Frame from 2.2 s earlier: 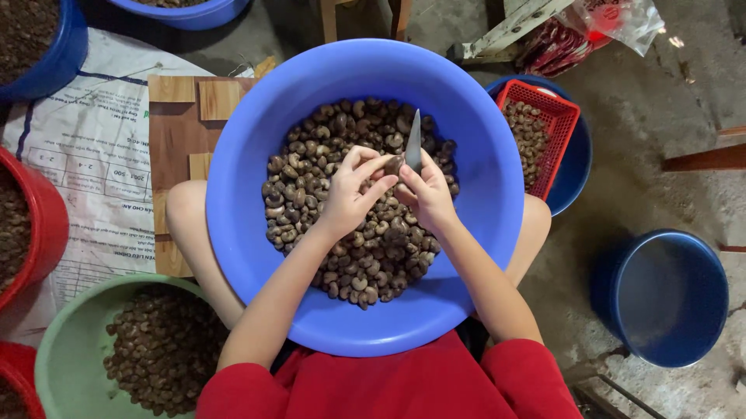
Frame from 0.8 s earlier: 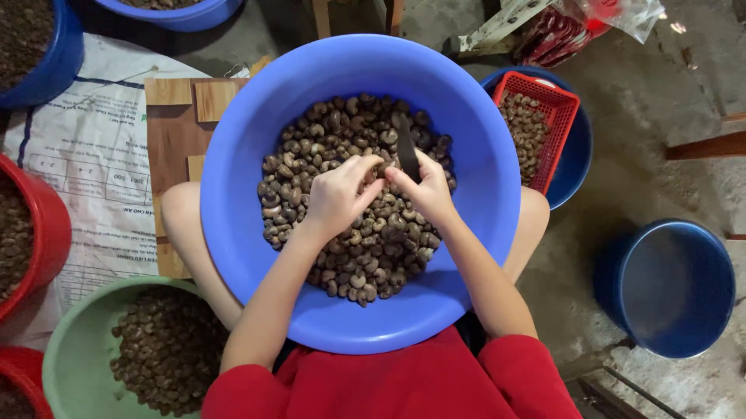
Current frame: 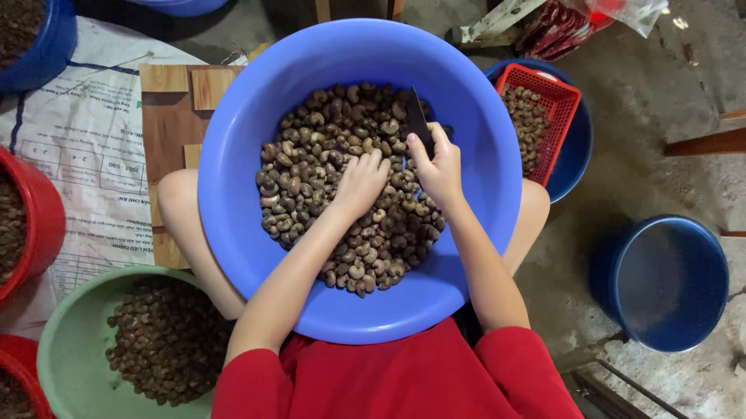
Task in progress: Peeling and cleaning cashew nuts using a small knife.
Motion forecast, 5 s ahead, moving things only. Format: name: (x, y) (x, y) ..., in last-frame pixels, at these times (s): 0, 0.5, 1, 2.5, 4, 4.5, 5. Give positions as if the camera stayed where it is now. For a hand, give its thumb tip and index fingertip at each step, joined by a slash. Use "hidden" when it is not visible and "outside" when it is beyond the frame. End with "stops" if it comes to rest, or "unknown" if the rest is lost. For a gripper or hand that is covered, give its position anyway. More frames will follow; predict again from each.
small dark-bladed knife: (418, 123) (404, 124) (412, 129) (428, 116) (411, 132) (400, 147) (393, 140)
brown cashew nut: hidden (364, 130) (388, 152) (401, 143) hidden hidden hidden
brown cashew nut: hidden hidden hidden hidden hidden (378, 149) (360, 138)
left hand: (381, 176)/(385, 163) (365, 142)/(375, 149) (392, 164)/(390, 165) (391, 146)/(395, 141) (376, 169)/(381, 174) (369, 159)/(380, 159) (354, 153)/(362, 140)
right hand: (410, 135)/(415, 136) (408, 144)/(410, 140) (396, 152)/(395, 146) (415, 130)/(417, 123) (399, 150)/(396, 148) (395, 155)/(397, 144) (395, 159)/(399, 154)

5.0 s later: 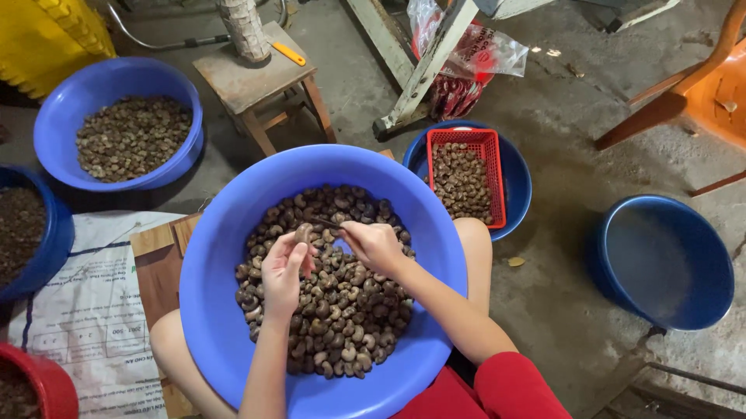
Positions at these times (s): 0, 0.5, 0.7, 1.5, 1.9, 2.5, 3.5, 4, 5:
small dark-bladed knife: (332, 225) (337, 223) (339, 221) (330, 226) (332, 232) (427, 160) hidden hidden (334, 193)
brown cashew nut: (304, 233) (314, 238) (329, 250) (310, 238) (310, 238) hidden hidden hidden hidden
left hand: (302, 246)/(308, 233) (314, 253)/(314, 239) (329, 261)/(323, 245) (312, 245)/(313, 240) (312, 248)/(310, 239) (342, 255)/(333, 241) (339, 252)/(332, 244) (339, 254)/(332, 245) (328, 263)/(318, 255)
right hand: (340, 239)/(341, 233) (344, 234)/(345, 230) (337, 240)/(335, 231) (335, 236)/(335, 233) (337, 238)/(339, 233) (405, 169)/(412, 168) (572, 3)/(570, 11) outside/(562, 9) (329, 206)/(340, 191)

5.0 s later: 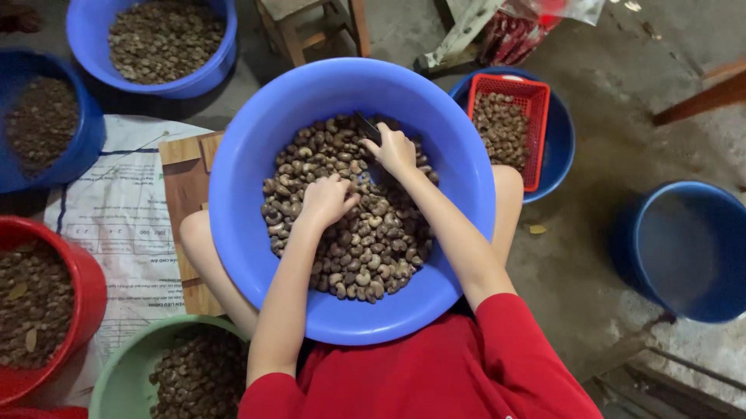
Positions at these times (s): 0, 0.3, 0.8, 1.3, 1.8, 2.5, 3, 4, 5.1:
small dark-bladed knife: (369, 129) (363, 125) (362, 156) (361, 159) (355, 158) (358, 156) (351, 161) (370, 160) (433, 118)
brown cashew nut: hidden (344, 151) (335, 148) (332, 150) (334, 156) (334, 151) (329, 158) (342, 157) hidden
left hand: (355, 200)/(345, 191) (343, 162)/(338, 154) (335, 159)/(342, 154) (327, 158)/(339, 167) (332, 160)/(334, 154) (339, 164)/(331, 150) (330, 163)/(322, 149) (341, 168)/(343, 159) (382, 205)/(373, 201)
right hand: (363, 143)/(375, 128) (356, 138)/(352, 139) (373, 155)/(373, 149) (371, 158)/(373, 158) (364, 164)/(371, 164) (370, 157)/(371, 150) (363, 169)/(370, 168) (377, 157)/(385, 159) (420, 125)/(424, 126)

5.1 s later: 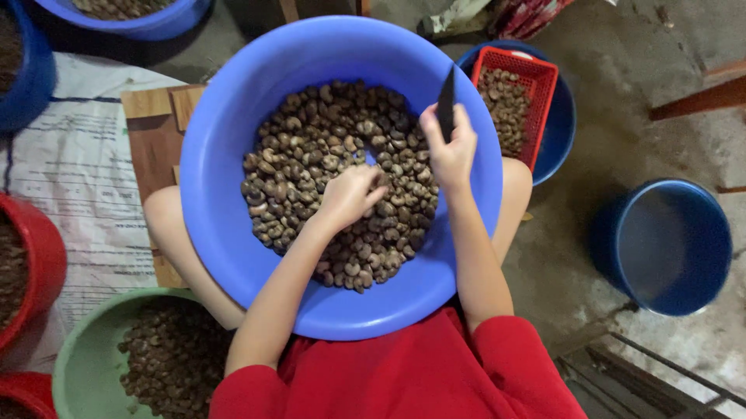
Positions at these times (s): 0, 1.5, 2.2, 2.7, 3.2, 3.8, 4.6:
small dark-bladed knife: (446, 105) (369, 144) (430, 115) (428, 121) (585, 82) (531, 72) (487, 73)
brown cashew nut: hidden (350, 143) (387, 125) (410, 156) hidden hidden hidden
left hand: (378, 192)/(368, 187) (338, 151)/(353, 145) (394, 137)/(379, 125) (407, 168)/(394, 152) (414, 165)/(403, 157) (192, 184)/(154, 168) (175, 168)/(200, 149)
right hand: (431, 112)/(435, 113) (373, 155)/(384, 158) (428, 125)/(420, 135) (422, 140)/(418, 136) (569, 63)/(576, 71) (524, 85)/(524, 89) (485, 89)/(484, 92)

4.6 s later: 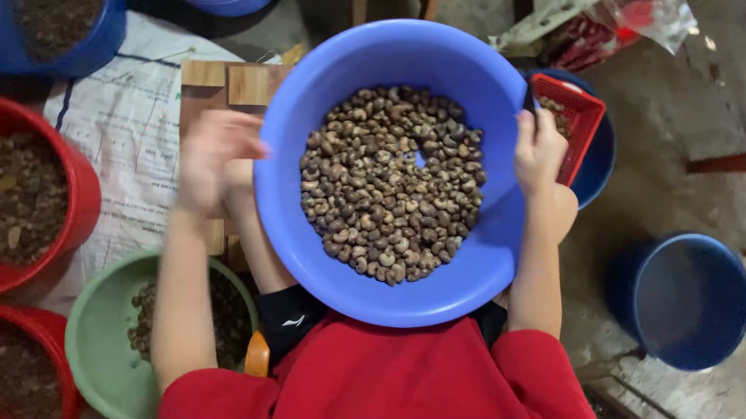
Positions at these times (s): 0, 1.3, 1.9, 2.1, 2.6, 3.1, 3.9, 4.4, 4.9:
small dark-bladed knife: (529, 99) (484, 98) (470, 102) (448, 116) (428, 145) (422, 141) (435, 136) (410, 144) (429, 148)
brown cashew nut: hidden hidden (444, 132) (431, 140) (406, 133) (407, 135) (420, 157) (404, 140) (410, 131)
left hand: (232, 137)/(254, 124) (426, 177)/(417, 166) (441, 141)/(437, 135) (431, 149)/(429, 137) (408, 138)/(400, 122) (411, 145)/(406, 126) (419, 174)/(414, 164) (401, 142)/(401, 150) (407, 149)/(408, 146)
right hand: (525, 113)/(523, 116) (485, 109)/(490, 117) (463, 111)/(457, 121) (441, 135)/(437, 126) (435, 153)/(447, 162) (431, 152)/(442, 158) (425, 160)/(419, 157) (420, 158)/(429, 161) (433, 154)/(438, 155)

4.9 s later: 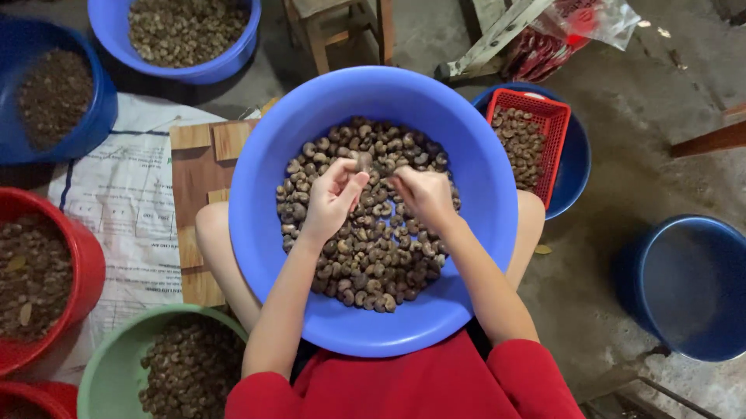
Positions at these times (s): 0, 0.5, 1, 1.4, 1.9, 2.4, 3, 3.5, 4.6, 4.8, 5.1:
small dark-bladed knife: (388, 175) (400, 159) (399, 160) (386, 167) (394, 163) (382, 174) (399, 154) (406, 157) (404, 153) (405, 156) (393, 175)
brown cashew nut: (362, 162) (385, 182) (367, 169) (364, 171) (384, 188) (368, 177) (387, 181) hidden hidden hidden hidden
brown cashew nut: hidden hidden hidden hidden hidden hidden hidden hidden (385, 171) (388, 176) (365, 163)
left hand: (362, 180)/(364, 176) (380, 197)/(374, 180) (370, 180)/(369, 171) (366, 179)/(362, 171) (381, 195)/(374, 182) (369, 181)/(368, 184) (387, 188)/(382, 180) (371, 207)/(366, 193) (381, 184)/(373, 178) (383, 189)/(377, 184) (363, 175)/(360, 180)
right hand: (393, 179)/(399, 180) (394, 187)/(392, 172) (402, 175)/(403, 168) (395, 178)/(403, 178) (390, 181)/(387, 181) (390, 184)/(392, 182) (389, 173)/(392, 172) (403, 174)/(411, 163) (398, 165)/(402, 163) (393, 177)/(394, 175) (401, 170)/(400, 166)

